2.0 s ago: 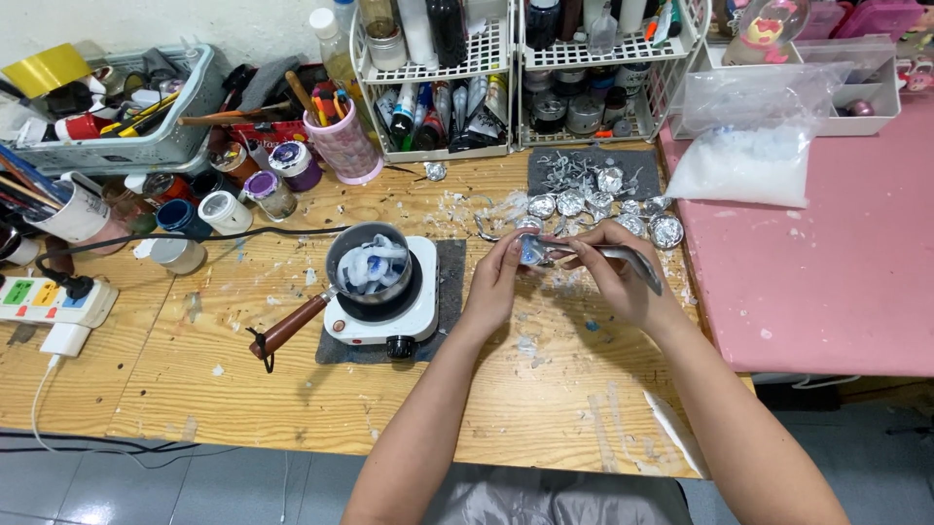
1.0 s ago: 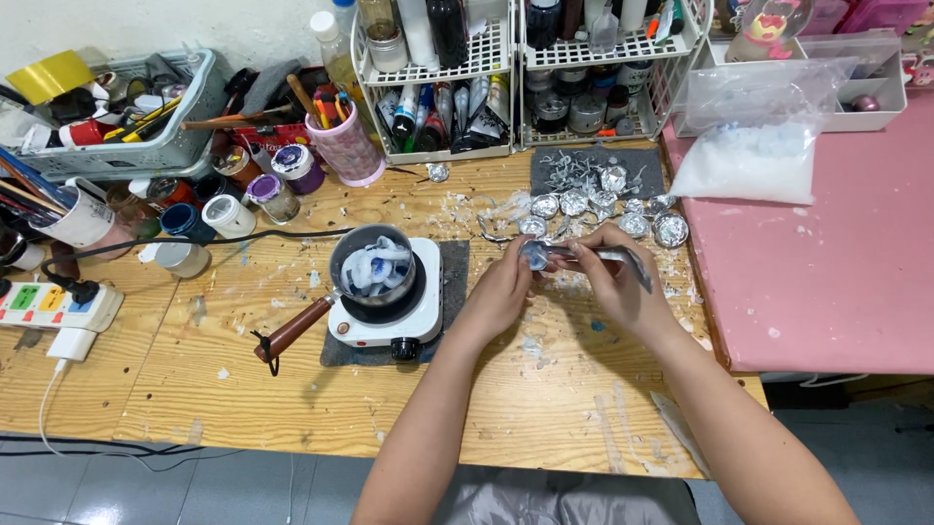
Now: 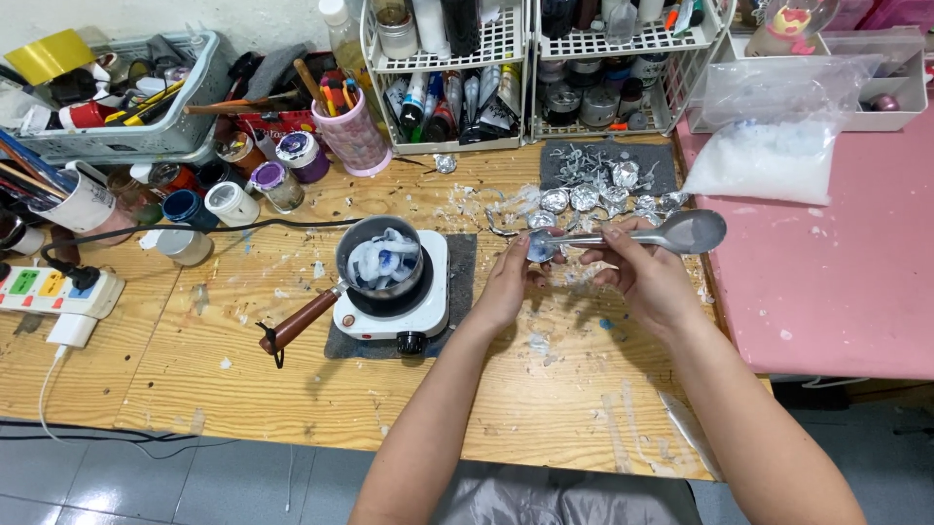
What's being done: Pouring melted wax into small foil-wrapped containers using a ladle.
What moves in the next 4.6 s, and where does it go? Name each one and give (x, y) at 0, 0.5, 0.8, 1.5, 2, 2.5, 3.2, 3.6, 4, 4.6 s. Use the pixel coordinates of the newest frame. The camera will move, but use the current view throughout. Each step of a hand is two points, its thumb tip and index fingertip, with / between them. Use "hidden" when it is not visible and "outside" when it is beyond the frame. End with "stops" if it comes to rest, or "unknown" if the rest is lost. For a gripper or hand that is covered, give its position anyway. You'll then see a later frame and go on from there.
metal spoon: (639, 236) (610, 267) (591, 297) (629, 252) (636, 247) (635, 260) (627, 261) (613, 280) (625, 276) (623, 269)
left hand: (522, 233)/(560, 238) (514, 229)/(550, 224) (528, 235)/(553, 220) (529, 243)/(552, 223) (525, 238)/(553, 224) (520, 233)/(555, 222) (525, 234)/(551, 213) (525, 235)/(546, 219) (543, 237)/(557, 215) (539, 246)/(545, 223)
right hand: (616, 230)/(613, 234) (585, 259)/(584, 256) (567, 267)/(568, 264) (600, 238)/(599, 245) (609, 235)/(608, 243) (601, 253)/(600, 255) (598, 250)/(593, 250) (582, 263)/(575, 250) (588, 254)/(583, 246) (592, 252)/(592, 253)

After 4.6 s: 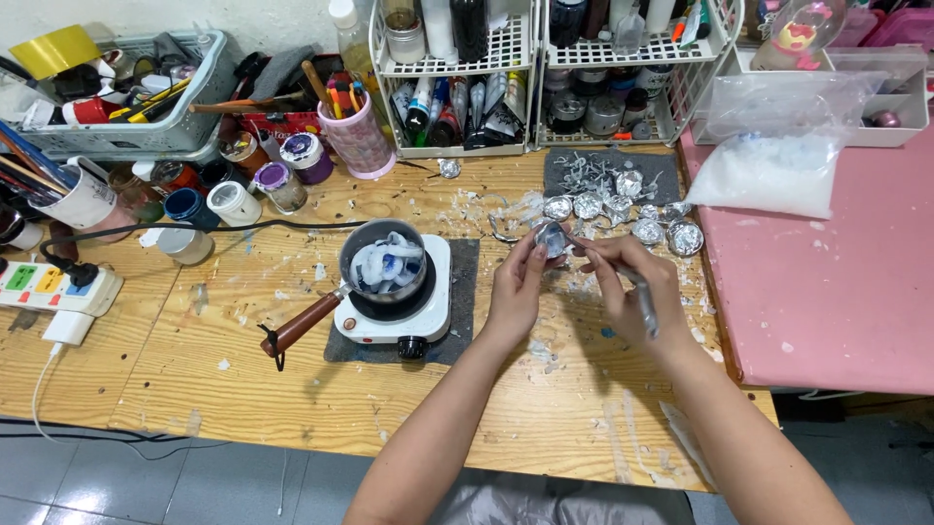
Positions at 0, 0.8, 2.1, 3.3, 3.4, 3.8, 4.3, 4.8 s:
metal spoon: (625, 273) (643, 249) (624, 292) (638, 249) (638, 250) (637, 249) (636, 248) (655, 240)
right hand: (594, 256)/(593, 257) (616, 236)/(614, 245) (588, 274)/(586, 267) (610, 240)/(611, 248) (609, 239)/(608, 248) (606, 239)/(607, 246) (608, 238)/(608, 245) (629, 231)/(627, 237)

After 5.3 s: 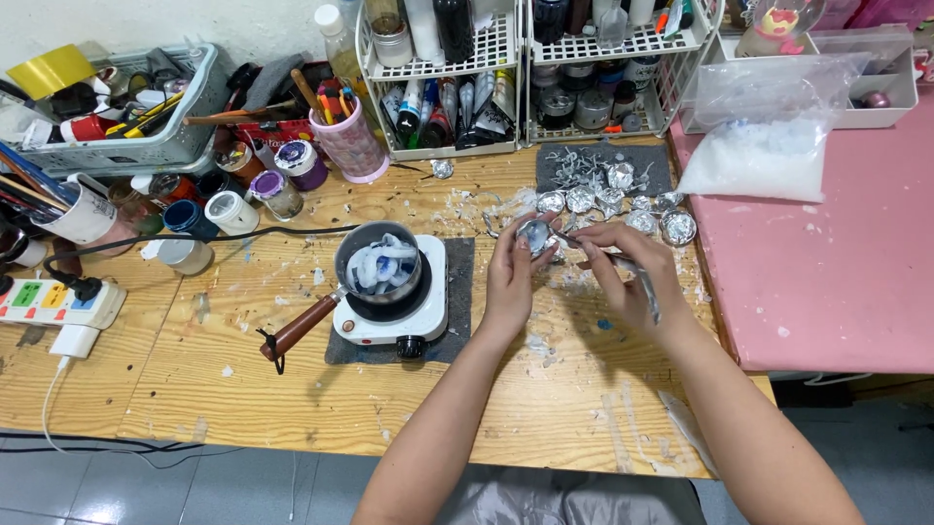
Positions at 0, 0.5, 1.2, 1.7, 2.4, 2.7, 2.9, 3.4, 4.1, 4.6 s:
metal spoon: (619, 260) (614, 274) (698, 222) (621, 257) (667, 241) (641, 266) (631, 274) (633, 253) (654, 237) (653, 237)
small foil cup with bluish wax: (536, 238) (562, 262) (541, 237) (561, 249) (543, 244) (539, 239) (539, 242) (541, 247) stops
left hand: (523, 237)/(535, 213) (553, 267)/(565, 258) (535, 238)/(543, 224) (559, 262)/(558, 248) (540, 250)/(542, 244) (538, 245)/(540, 231) (539, 247)/(538, 239) (539, 252)/(543, 236) (545, 250)/(559, 245) (544, 250)/(560, 246)
right hand: (588, 249)/(582, 242) (581, 252)/(573, 247) (699, 200)/(672, 187) (582, 248)/(603, 252) (694, 210)/(630, 206) (595, 256)/(587, 242) (590, 257)/(582, 248) (595, 246)/(587, 247) (622, 230)/(611, 237) (623, 229)/(611, 236)

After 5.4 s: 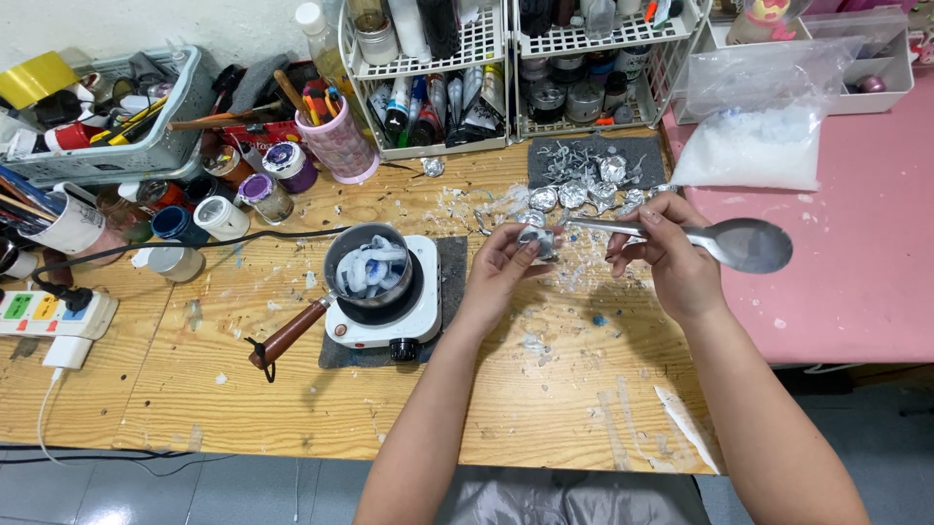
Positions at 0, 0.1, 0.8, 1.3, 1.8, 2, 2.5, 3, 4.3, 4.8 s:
metal spoon: (683, 236) (683, 238) (640, 245) (644, 252) (635, 250) (605, 268) (622, 263) (457, 239) (637, 270) (635, 263)
small foil cup with bluish wax: (537, 244) (538, 244) (555, 246) (557, 249) (556, 249) (555, 249) (553, 251) hidden (549, 250) (538, 260)
left hand: (533, 244)/(539, 229) (538, 248)/(539, 231) (557, 257)/(547, 245) (559, 255)/(546, 247) (552, 254)/(557, 238) (551, 257)/(556, 243) (551, 252)/(553, 240) (557, 252)/(555, 235) (573, 269)/(550, 222) (572, 273)/(548, 244)
right hand: (653, 212)/(635, 223) (649, 207)/(628, 221) (580, 254)/(611, 244) (582, 253)/(619, 244) (578, 245)/(607, 242) (567, 254)/(590, 259) (560, 254)/(597, 253) (396, 239)/(401, 223) (604, 253)/(605, 257) (607, 246)/(595, 250)

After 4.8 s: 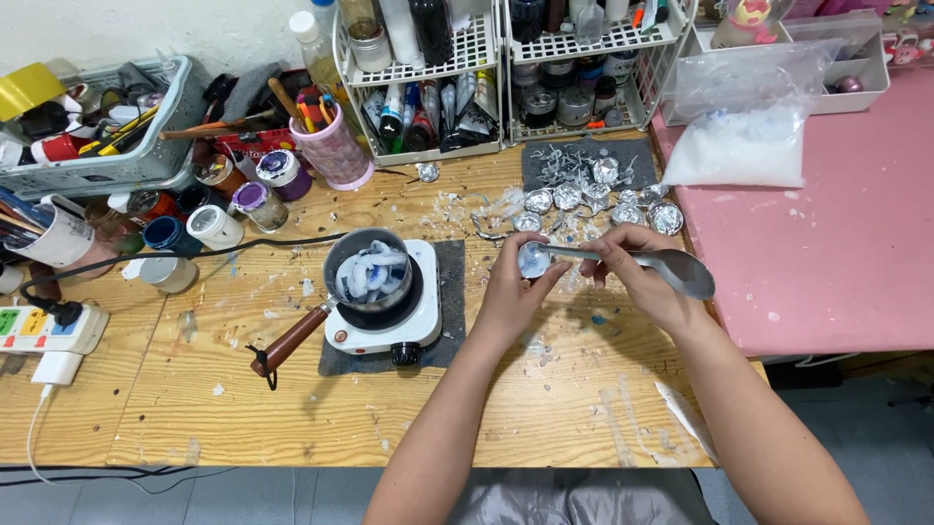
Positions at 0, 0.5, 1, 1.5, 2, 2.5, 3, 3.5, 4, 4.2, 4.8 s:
metal spoon: (630, 260) (629, 257) (637, 264) (629, 266) (629, 279) (628, 281) (629, 290) (633, 270) stops
small foil cup with bluish wax: (534, 260) (529, 263) (535, 261) (528, 262) (538, 268) (535, 264) (533, 263) (538, 270) (536, 275) stops
left hand: (568, 271)/(543, 243) (562, 268)/(544, 250) (519, 236)/(556, 239) (513, 236)/(553, 252) (531, 243)/(567, 266) (518, 240)/(555, 253) (511, 238)/(556, 255) (520, 243)/(558, 266) (524, 246)/(552, 278) (527, 248)/(551, 283) (525, 251)/(547, 292)
right hand: (602, 243)/(590, 248) (605, 238)/(592, 250) (610, 246)/(598, 252) (605, 253)/(590, 255) (608, 268)/(595, 270) (591, 266)/(585, 266) (598, 267)/(589, 273) (602, 252)/(592, 262) (608, 256)/(593, 262) stops

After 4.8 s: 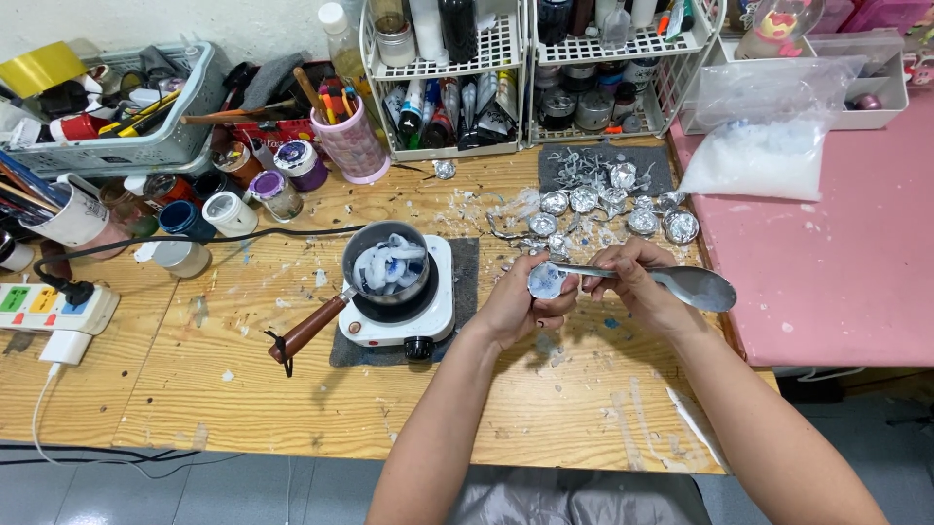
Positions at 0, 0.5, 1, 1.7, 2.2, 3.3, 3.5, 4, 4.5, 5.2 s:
metal spoon: (648, 277) (652, 278) (659, 271) (685, 264) (617, 299) hidden hidden hidden hidden hidden
small foil cup with bluish wax: (546, 280) (546, 285) (558, 285) (564, 289) (585, 266) (573, 248) (567, 250) (564, 261) stops
left hand: (539, 251)/(560, 293) (551, 256)/(556, 295) (561, 252)/(578, 301) (568, 256)/(572, 310) (573, 267)/(595, 248) (579, 268)/(570, 222) (575, 268)/(560, 228) (568, 263)/(564, 254) (559, 253)/(569, 244) (563, 264)/(562, 250)
right hand: (628, 262)/(614, 269) (631, 266)/(613, 270) (635, 258)/(615, 270) (675, 236)/(646, 259) (599, 276)/(587, 246) (573, 277)/(574, 236) (570, 277)/(569, 232) (571, 284)/(572, 249) stops

